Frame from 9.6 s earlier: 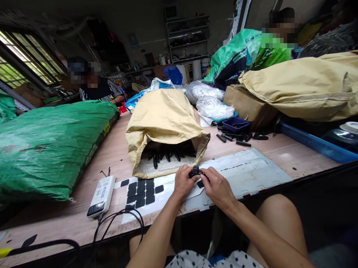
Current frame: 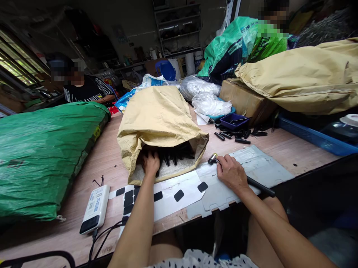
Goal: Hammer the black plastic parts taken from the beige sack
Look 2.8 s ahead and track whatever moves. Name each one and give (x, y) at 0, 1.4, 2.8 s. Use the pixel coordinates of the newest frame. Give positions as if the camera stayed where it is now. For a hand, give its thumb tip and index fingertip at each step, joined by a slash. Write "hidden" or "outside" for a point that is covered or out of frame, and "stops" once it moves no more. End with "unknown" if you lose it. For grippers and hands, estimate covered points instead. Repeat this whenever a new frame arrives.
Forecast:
small hammer with black handle: (242, 177) (243, 178) (245, 187)
left hand: (155, 153)/(150, 151) (196, 180)/(196, 175) (196, 179)/(197, 175)

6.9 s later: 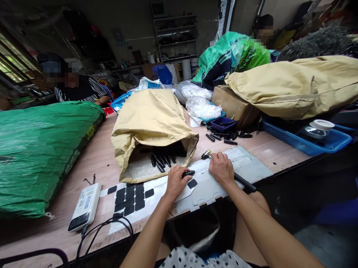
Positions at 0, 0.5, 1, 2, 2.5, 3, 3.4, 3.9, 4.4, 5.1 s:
small hammer with black handle: (230, 173) (230, 176) (214, 190) (226, 171) (225, 170) (225, 170) (225, 172) (225, 170) (226, 171) (213, 189)
black plastic tube part: hidden hidden hidden hidden hidden hidden (160, 168) (170, 170) (185, 173) (184, 174)
left hand: (189, 176)/(190, 171) (189, 177)/(188, 173) (188, 177)/(188, 172) (189, 177)/(188, 174) (209, 239)/(209, 247) (214, 229)/(210, 233) (157, 170)/(162, 165) (171, 172)/(171, 170) (186, 176)/(186, 172) (186, 175)/(186, 171)
right hand: (212, 160)/(212, 157) (214, 161)/(211, 156) (199, 175)/(194, 171) (208, 159)/(207, 155) (208, 159)/(208, 156) (208, 159)/(207, 155) (208, 159)/(207, 155) (208, 159)/(207, 156) (209, 159)/(207, 155) (198, 174)/(193, 169)

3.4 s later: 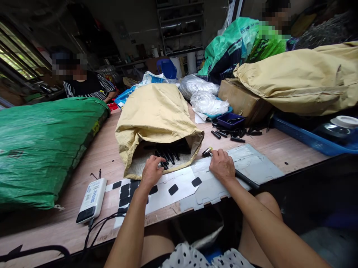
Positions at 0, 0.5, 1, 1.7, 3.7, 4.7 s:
small hammer with black handle: (232, 170) (231, 169) (232, 170) (218, 189) (233, 169) (234, 169)
black plastic tube part: (163, 165) (174, 168) (189, 171) (188, 172) hidden hidden
left hand: (161, 167)/(166, 161) (175, 170)/(174, 167) (190, 174)/(190, 170) (190, 173)/(190, 169) (212, 227)/(211, 226) (169, 171)/(169, 171)
right hand: (213, 157)/(213, 153) (213, 157)/(213, 153) (214, 157)/(212, 153) (202, 172)/(197, 167) (215, 155)/(215, 153) (215, 155)/(215, 153)

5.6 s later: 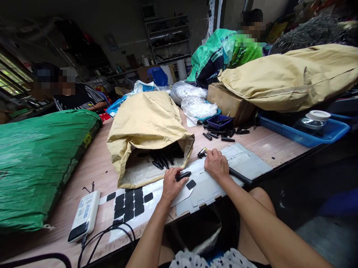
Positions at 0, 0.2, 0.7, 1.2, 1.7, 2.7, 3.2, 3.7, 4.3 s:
small hammer with black handle: (225, 168) (225, 168) (213, 188) (210, 192) (225, 170) stops
black plastic tube part: hidden hidden hidden hidden hidden hidden hidden (151, 161) (180, 174)
left hand: (186, 177)/(184, 171) (185, 177)/(184, 174) (186, 177)/(184, 174) (186, 177)/(183, 175) (185, 175)/(184, 174) (206, 228)/(202, 232) unknown
right hand: (207, 157)/(208, 155) (208, 156)/(208, 154) (196, 171)/(192, 167) (190, 176)/(186, 175) (208, 158)/(207, 155) stops

